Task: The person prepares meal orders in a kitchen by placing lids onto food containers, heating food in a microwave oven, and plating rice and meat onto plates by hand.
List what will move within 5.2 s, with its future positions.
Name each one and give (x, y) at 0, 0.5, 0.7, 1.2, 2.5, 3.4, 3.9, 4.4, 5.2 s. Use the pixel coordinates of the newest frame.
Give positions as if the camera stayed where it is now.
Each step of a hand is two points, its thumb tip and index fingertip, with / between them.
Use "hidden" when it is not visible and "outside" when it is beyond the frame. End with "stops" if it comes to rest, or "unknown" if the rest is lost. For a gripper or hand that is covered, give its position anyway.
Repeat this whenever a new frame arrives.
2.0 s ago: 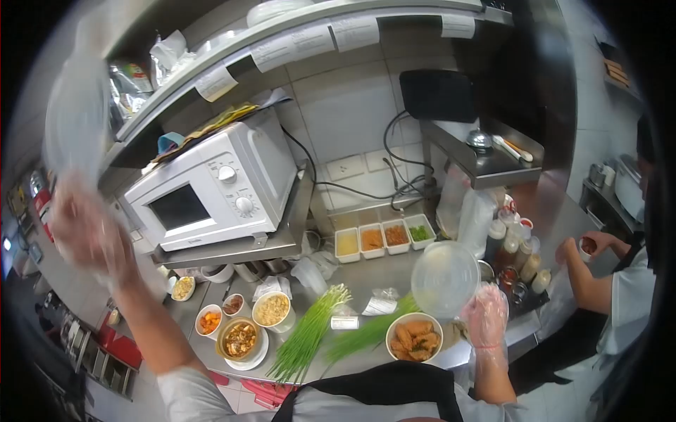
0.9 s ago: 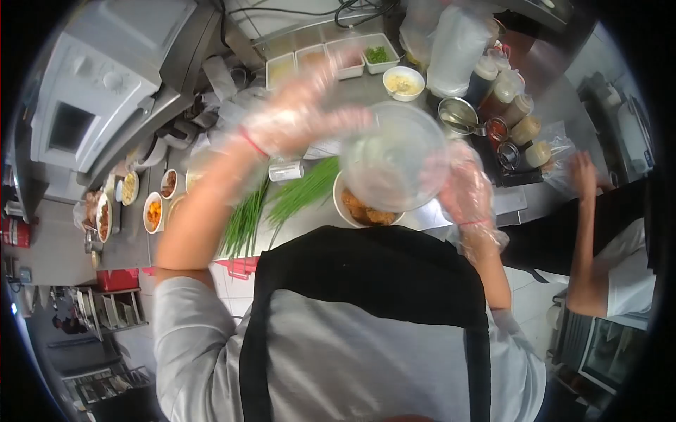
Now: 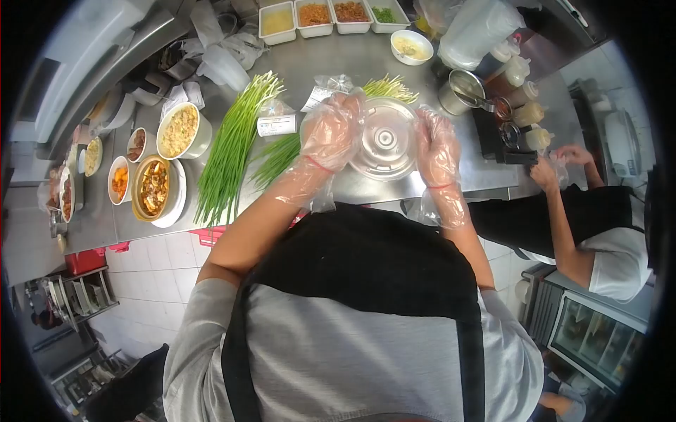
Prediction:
clear round plastic lid: (384, 138) (376, 137) (375, 134) (365, 132) (344, 153) (358, 163) (360, 165) (369, 173) (375, 178)
white paper tub of fried food: (382, 146) (376, 141) (376, 139) (368, 136) (350, 155) (361, 165) (362, 168) (370, 175) (375, 180)
left hand: (353, 119)/(358, 98) (343, 120)/(346, 111) (341, 122)/(345, 110) (342, 123)/(337, 100) (330, 136)/(343, 109) (343, 135)/(348, 128) (361, 133)/(367, 123) (363, 141)/(366, 136) (377, 147)/(380, 142)
right hand: (418, 125)/(420, 112) (410, 126)/(406, 110) (408, 125)/(401, 107) (405, 130)/(398, 97) (374, 127)/(356, 108) (388, 137)/(386, 123) (397, 151)/(392, 135) (402, 158)/(397, 142) (403, 155)/(399, 146)

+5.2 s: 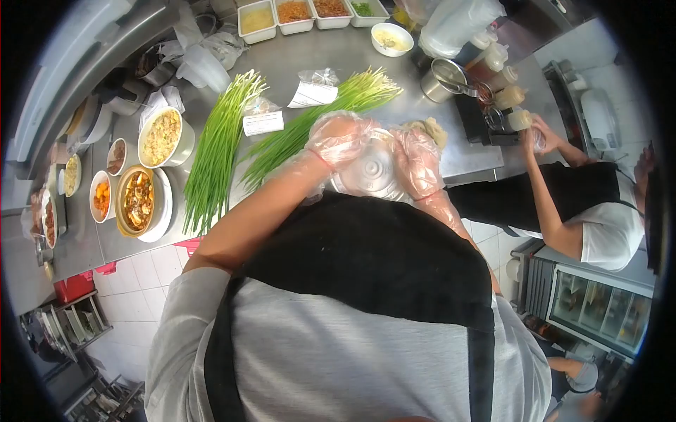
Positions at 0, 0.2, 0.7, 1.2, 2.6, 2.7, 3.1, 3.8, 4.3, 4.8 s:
clear round plastic lid: (373, 167) (372, 165) (373, 161) (377, 150) (377, 150) (377, 150) (387, 148) (394, 161) (393, 167) (389, 162)
white paper tub of fried food: (373, 169) (372, 167) (373, 163) (377, 152) (377, 152) (377, 152) (386, 150) (392, 163) stops
left hand: (370, 137)/(371, 132) (373, 135)/(375, 131) (372, 130)/(373, 126) (356, 105)/(346, 84) (385, 143)/(393, 101) (363, 110)/(365, 82) (358, 123)/(358, 109) (372, 137)/(370, 131) (371, 143)/(369, 135) (374, 146)/(374, 126)
right hand: (398, 143)/(392, 134) (394, 142)/(390, 138) (392, 138)/(390, 130) (439, 131)/(428, 123) (598, 133)/(584, 130) (580, 115)/(568, 110) (408, 126)/(401, 117) (399, 130)/(387, 123) (396, 132)/(385, 129) (395, 130)/(381, 123)

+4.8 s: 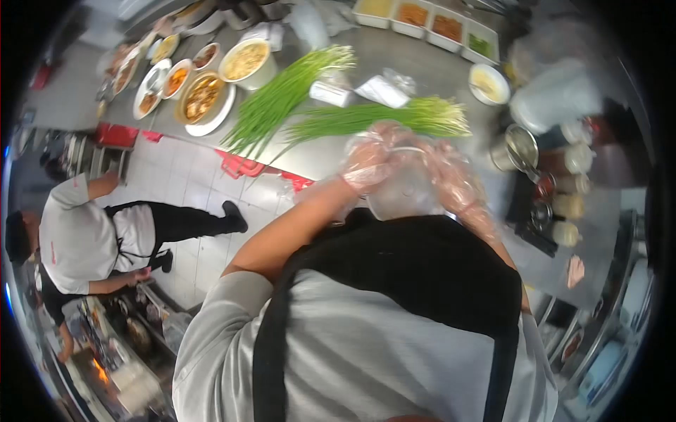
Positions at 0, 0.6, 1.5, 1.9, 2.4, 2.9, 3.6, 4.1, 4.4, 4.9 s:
clear round plastic lid: (406, 186) (412, 175) stops
white paper tub of fried food: (406, 188) (408, 175) stops
left hand: (402, 164)/(413, 146) (416, 137)/(415, 130) (517, 212)/(524, 180) (590, 250)/(582, 241) (587, 200)/(575, 206) (578, 202)/(569, 195) (566, 190)/(557, 189) (579, 205)/(568, 197) (562, 186)/(561, 194) (597, 243)/(589, 236)
right hand: (430, 162)/(423, 149) (531, 176)/(544, 151) (565, 192)/(580, 187) (575, 201)/(587, 189) (608, 235)/(618, 222) (558, 295)/(569, 283) (567, 307)/(578, 297) (553, 296)/(565, 286) (550, 295)/(561, 283) (553, 304)/(560, 294)

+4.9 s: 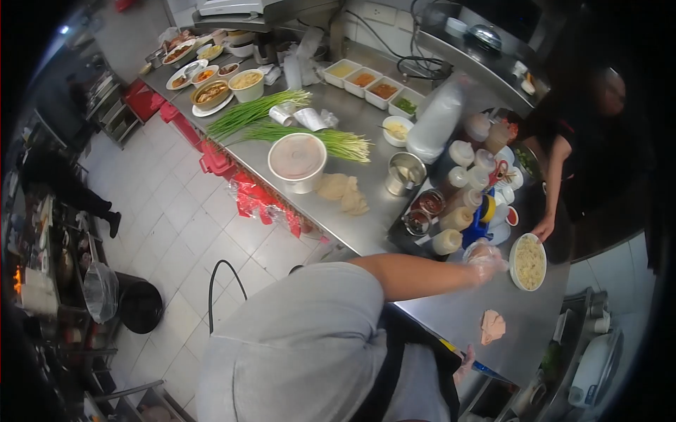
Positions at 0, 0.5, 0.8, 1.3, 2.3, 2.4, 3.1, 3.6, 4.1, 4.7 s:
clear round plastic lid: (297, 156) (297, 156) (297, 156) (297, 156) (303, 148) (305, 153) (297, 143) (278, 126) hidden hidden
white paper tub of fried food: (298, 164) (298, 164) (298, 164) (298, 164) (306, 155) (308, 160) (300, 149) (279, 134) hidden hidden
strip of clear tape: hidden (307, 189) (294, 146) (311, 167) (313, 163) (315, 167) (306, 151) (288, 131) hidden hidden
left hand: (502, 265)/(491, 259) (258, 149)/(254, 151) (247, 140)/(243, 141) (263, 156)/(258, 160) (289, 140)/(286, 133) (288, 139)/(286, 128) (282, 122)/(294, 122) (214, 139)/(222, 135) (133, 144)/(138, 147) (127, 151)/(128, 155)
right hand: (455, 351)/(468, 345) (370, 233)/(385, 202) (350, 161)/(356, 138) (351, 162)/(348, 145) (319, 156)/(329, 147) (327, 163)/(336, 155) (333, 145)/(324, 142) (300, 102)/(306, 97) (184, 61)/(187, 59) (222, 54)/(222, 55)

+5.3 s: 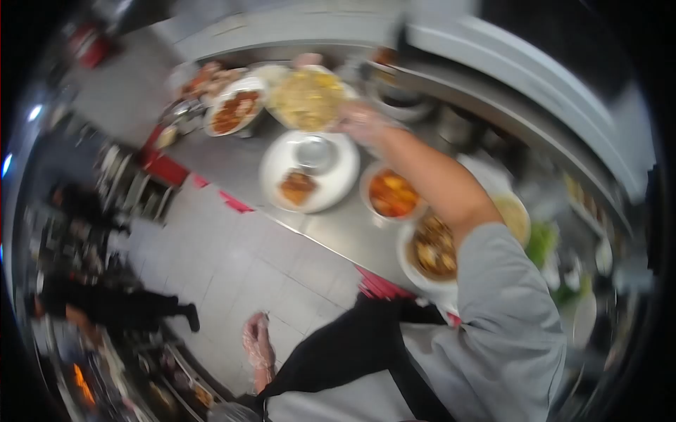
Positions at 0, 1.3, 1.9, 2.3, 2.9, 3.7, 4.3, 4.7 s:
white squarish dish of fried rice: (308, 99) (603, 260) (608, 264) (594, 258) (594, 258) (594, 258) (584, 254) (582, 252)
metal spoon: hidden hidden hidden hidden (613, 306) (614, 273) (599, 239) (600, 250)
paper order slip with small plastic packet: (573, 275) (573, 275) (574, 275) (569, 295) stops
left hand: (265, 322)/(263, 316) (578, 327)/(590, 306) (577, 289)/(582, 267) (570, 310)/(572, 293) (584, 333)/(592, 320) (589, 238)/(576, 231) (582, 227)/(581, 223) (575, 226)/(575, 224)
right hand: (330, 120)/(329, 117) (606, 279)/(601, 272) (604, 281)/(600, 274) (591, 270)/(585, 268) (614, 315)/(613, 313) (620, 284)/(620, 278) (603, 245)/(603, 243) (603, 254)/(603, 250)

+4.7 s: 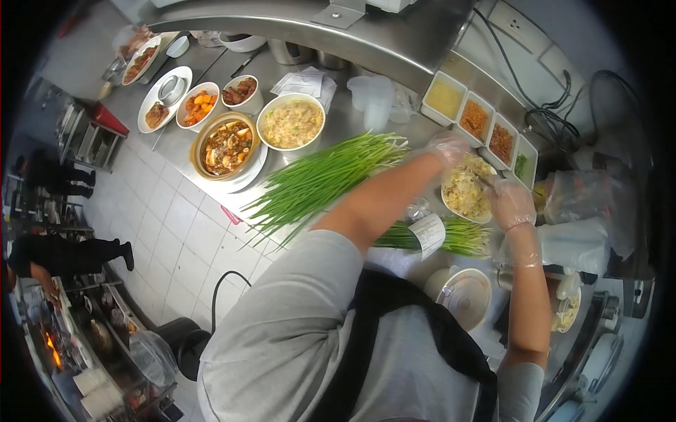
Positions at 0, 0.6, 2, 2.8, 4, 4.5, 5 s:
white squarish dish of fried rice: (468, 189) (466, 186) (468, 187) (477, 202) stops
metal spoon: (485, 181) (487, 179) (498, 180) (507, 202) (513, 213) (514, 207) (511, 215)
left hand: (456, 154)/(459, 152) (459, 155)/(465, 151) (472, 128)/(474, 149) (478, 216)/(499, 173) (489, 194)/(495, 187) (498, 187)/(500, 182) (490, 191)/(499, 168)
right hand: (489, 187)/(492, 183) (494, 199)/(496, 190) (511, 190)/(513, 183) (515, 214)/(516, 208) (520, 224)/(520, 218) (523, 218)/(524, 215) (521, 230)/(523, 223)

